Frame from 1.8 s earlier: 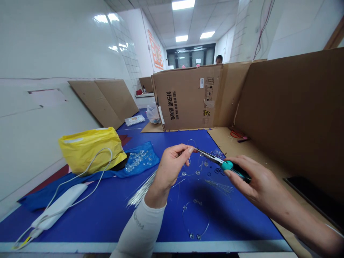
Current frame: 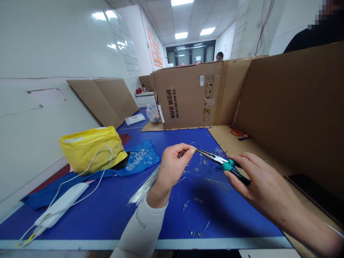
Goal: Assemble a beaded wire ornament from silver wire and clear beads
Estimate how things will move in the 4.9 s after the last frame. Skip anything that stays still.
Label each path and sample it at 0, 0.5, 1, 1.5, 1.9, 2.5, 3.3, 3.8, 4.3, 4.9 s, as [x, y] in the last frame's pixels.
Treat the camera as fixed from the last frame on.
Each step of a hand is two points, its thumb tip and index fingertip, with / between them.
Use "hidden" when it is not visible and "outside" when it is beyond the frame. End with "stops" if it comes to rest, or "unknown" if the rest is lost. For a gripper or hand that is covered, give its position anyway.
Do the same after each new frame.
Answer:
green-handled needle-nose pliers: [226, 164] [225, 164] [224, 165] [224, 166] [226, 164] [231, 164] [231, 167] [230, 166] [232, 165] [236, 166]
looped silver wire ornament with clear beads: [193, 162] [193, 162] [191, 163] [191, 163] [192, 161] [198, 164] [196, 169] [196, 167] [198, 163] [200, 159]
left hand: [195, 149]/[195, 153] [194, 148]/[194, 153] [195, 148]/[195, 154] [195, 149]/[195, 153] [194, 148]/[195, 154] [199, 150]/[198, 156] [201, 154]/[200, 160] [198, 150]/[199, 156] [193, 148]/[197, 151] [197, 150]/[198, 149]
right hand: [226, 171]/[228, 161] [226, 172]/[226, 162] [223, 171]/[222, 165] [223, 172]/[221, 169] [227, 173]/[226, 161] [233, 176]/[231, 160] [232, 176]/[229, 166] [229, 174]/[228, 167] [231, 172]/[229, 165] [235, 173]/[232, 168]

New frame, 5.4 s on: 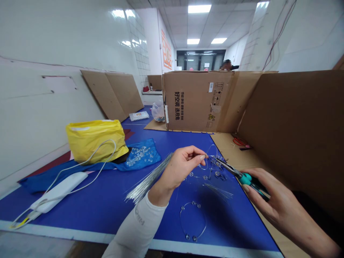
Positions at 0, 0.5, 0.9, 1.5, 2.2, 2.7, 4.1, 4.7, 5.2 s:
looped silver wire ornament with clear beads: [207, 164] [208, 165] [208, 165] [208, 167] [208, 169] [208, 169] [209, 172] [209, 169] [208, 184]
left hand: [206, 156]/[207, 157] [205, 157]/[208, 158] [204, 157]/[206, 158] [205, 160]/[208, 162] [206, 162]/[209, 165] [205, 162]/[209, 165] [208, 161]/[209, 165] [207, 160]/[208, 163] [210, 167]/[209, 169]
right hand: [243, 186]/[240, 178] [245, 187]/[241, 175] [249, 189]/[245, 174] [242, 184]/[242, 169] [243, 186]/[243, 171] [242, 184]/[244, 171] [246, 187]/[245, 170] [251, 190]/[250, 170] [248, 182]/[243, 167]

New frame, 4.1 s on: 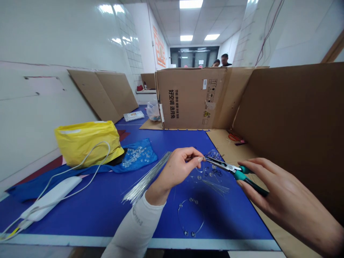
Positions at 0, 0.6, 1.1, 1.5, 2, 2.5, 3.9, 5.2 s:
green-handled needle-nose pliers: [238, 171] [243, 172] [239, 169] [237, 173] [237, 175] [239, 176] [247, 166] [228, 167]
looped silver wire ornament with clear beads: [204, 168] [203, 166] [203, 181] [203, 185] [202, 187] [201, 185] [202, 163] [201, 155]
left hand: [203, 158]/[204, 162] [201, 157]/[203, 160] [204, 164]/[204, 166] [205, 167]/[204, 169] [206, 170]/[204, 172] [208, 169]/[204, 171] [200, 155]/[200, 158] [196, 152]/[199, 156]
right hand: [239, 181]/[238, 165] [245, 183]/[244, 165] [242, 176]/[237, 162] [238, 180]/[233, 165] [239, 183]/[233, 171] [240, 185]/[234, 172] [248, 174]/[243, 163] [226, 176]/[229, 163]

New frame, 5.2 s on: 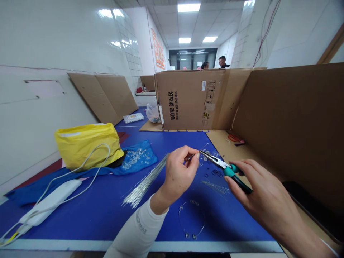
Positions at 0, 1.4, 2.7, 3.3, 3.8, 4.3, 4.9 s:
green-handled needle-nose pliers: [228, 168] [228, 168] [229, 169] [229, 169] [233, 170] [238, 167] [238, 168]
looped silver wire ornament with clear beads: [201, 156] [201, 158] [200, 162] [200, 162] [200, 166] [201, 171] [200, 165]
right hand: [226, 177]/[229, 164] [227, 176]/[229, 162] [227, 177]/[231, 167] [226, 178]/[231, 167] [234, 180]/[233, 167] [238, 173]/[236, 166] [237, 173]/[233, 167]

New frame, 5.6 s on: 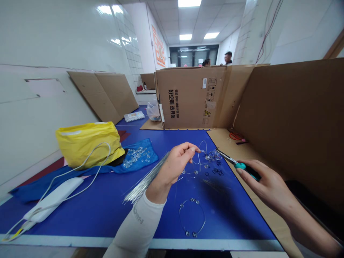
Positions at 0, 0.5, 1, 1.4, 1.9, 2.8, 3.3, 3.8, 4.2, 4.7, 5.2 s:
green-handled needle-nose pliers: [239, 166] [248, 170] [249, 176] [267, 172] stops
looped silver wire ornament with clear beads: [198, 159] [196, 157] [195, 155] [196, 155] [195, 156] [198, 153] [205, 153] [207, 153] [208, 158] [208, 161] [205, 158]
left hand: [196, 148]/[200, 152] [196, 149]/[198, 149] [193, 144]/[191, 148] [193, 142]/[193, 147] [190, 140]/[196, 143] [192, 141]/[196, 141] [197, 151]/[196, 140] [196, 150]/[196, 139] [199, 148]/[198, 144] [194, 145]/[196, 143] [191, 143]/[192, 141]
right hand: [237, 168]/[235, 165] [245, 172]/[249, 171] [244, 176]/[251, 180] [232, 168]/[230, 159] [208, 144]/[203, 145] [217, 138]/[212, 142] [222, 135]/[217, 140] [223, 134]/[218, 139] [221, 136]/[215, 141] stops

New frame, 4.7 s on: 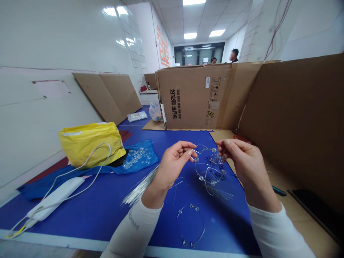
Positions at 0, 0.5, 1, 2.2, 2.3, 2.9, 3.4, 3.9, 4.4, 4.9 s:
looped silver wire ornament with clear beads: [207, 168] [205, 164] [202, 166] [207, 182] [206, 182] [207, 183] [205, 182] [204, 182] [203, 182] [200, 179]
left hand: [193, 149]/[196, 148] [189, 147]/[191, 145] [195, 150]/[192, 139] [199, 159]/[203, 161] [199, 159]/[203, 162] [199, 161]/[203, 162] [200, 159]/[202, 163] [199, 158]/[202, 163] [199, 157]/[201, 163] [197, 155]/[198, 160]
right hand: [222, 139]/[216, 144] [222, 140]/[216, 144] [219, 143]/[213, 146] [214, 148]/[208, 152] [213, 148]/[208, 152] [211, 147]/[207, 152] [210, 148]/[206, 153] [210, 148]/[206, 153] [213, 148]/[207, 153] [215, 146]/[206, 154]

